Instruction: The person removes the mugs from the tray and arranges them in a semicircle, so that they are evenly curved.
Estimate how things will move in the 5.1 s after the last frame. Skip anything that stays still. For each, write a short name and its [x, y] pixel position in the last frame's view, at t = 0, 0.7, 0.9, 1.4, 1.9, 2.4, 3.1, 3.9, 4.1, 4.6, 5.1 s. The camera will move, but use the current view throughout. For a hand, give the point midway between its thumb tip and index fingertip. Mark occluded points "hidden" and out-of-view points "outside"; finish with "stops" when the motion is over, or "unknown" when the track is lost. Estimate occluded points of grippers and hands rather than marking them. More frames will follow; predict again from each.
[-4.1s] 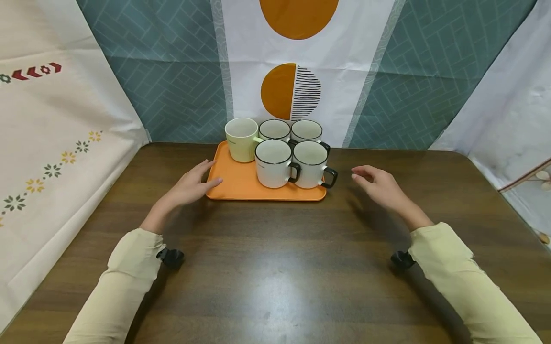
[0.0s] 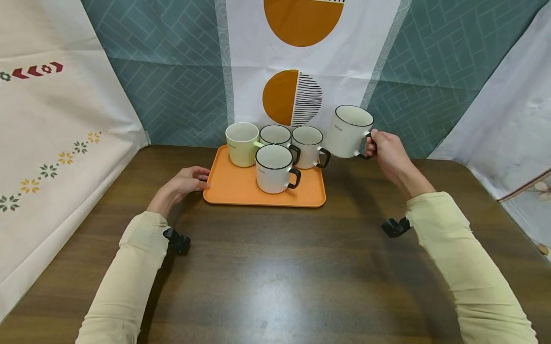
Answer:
white mug with black rim and handle: [349, 132] [351, 142] [351, 146] [348, 150] stops
right hand: [368, 135] [363, 146] [362, 149] [358, 154] [353, 158] [360, 155] [339, 152] [291, 171] [289, 174] [294, 173] [300, 170]

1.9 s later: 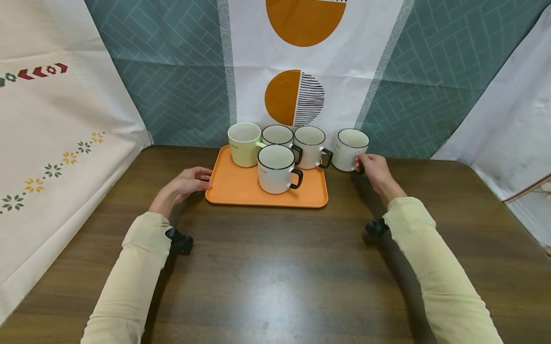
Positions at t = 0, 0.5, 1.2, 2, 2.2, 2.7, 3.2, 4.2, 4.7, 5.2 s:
white mug with black rim and handle: [275, 169] [275, 169] [275, 169] [275, 169] [276, 170] [277, 170] [280, 171] [297, 157] [339, 123] [383, 119]
right hand: [356, 158] [363, 155] [341, 152] [293, 171] [291, 174] [296, 173] [302, 170] [325, 153] [374, 122] [419, 117]

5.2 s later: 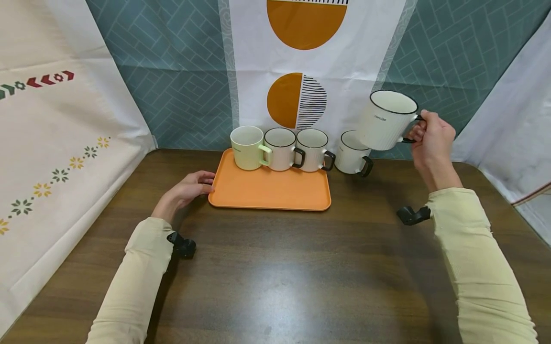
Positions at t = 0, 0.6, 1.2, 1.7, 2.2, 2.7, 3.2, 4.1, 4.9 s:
white mug with black rim and handle: [386, 120] [403, 143] [393, 161] [389, 164] stops
right hand: [422, 119] [438, 145] [425, 162] [419, 166] [413, 164] [411, 165] [408, 167] [399, 134] [335, 150]

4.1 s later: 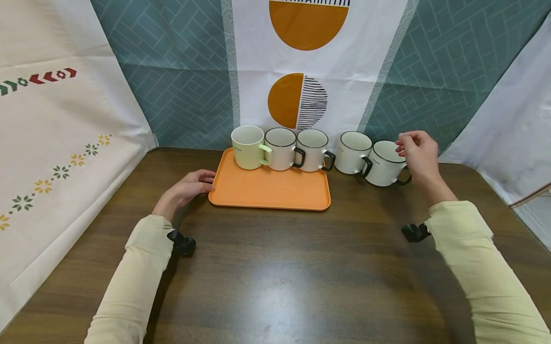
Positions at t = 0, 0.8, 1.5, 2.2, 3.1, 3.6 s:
right hand: [398, 136] [335, 150] [320, 158] [319, 156] [324, 154] [330, 151]

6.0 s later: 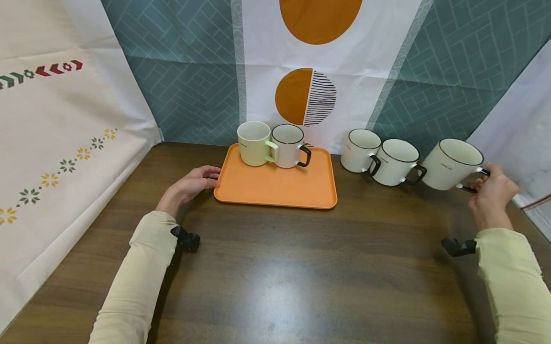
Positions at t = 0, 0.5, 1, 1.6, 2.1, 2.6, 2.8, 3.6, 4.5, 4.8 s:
white mug with black rim and handle: [451, 164] hidden hidden [429, 184] [425, 186] stops

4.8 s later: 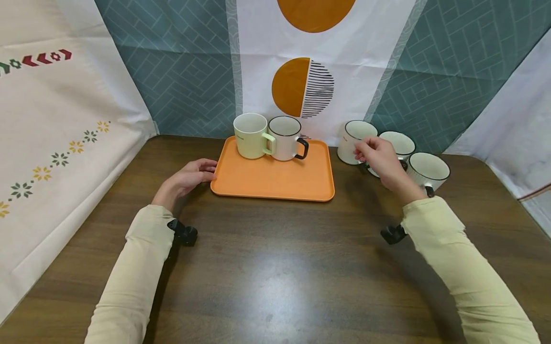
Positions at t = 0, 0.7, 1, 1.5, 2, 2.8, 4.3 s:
white mug with black rim and handle: [284, 138] [284, 138] [284, 138] [285, 138] [290, 142] [307, 146] [446, 154]
right hand: [354, 146] [304, 138] [297, 139] [296, 143] [305, 146] [326, 149] [491, 162]

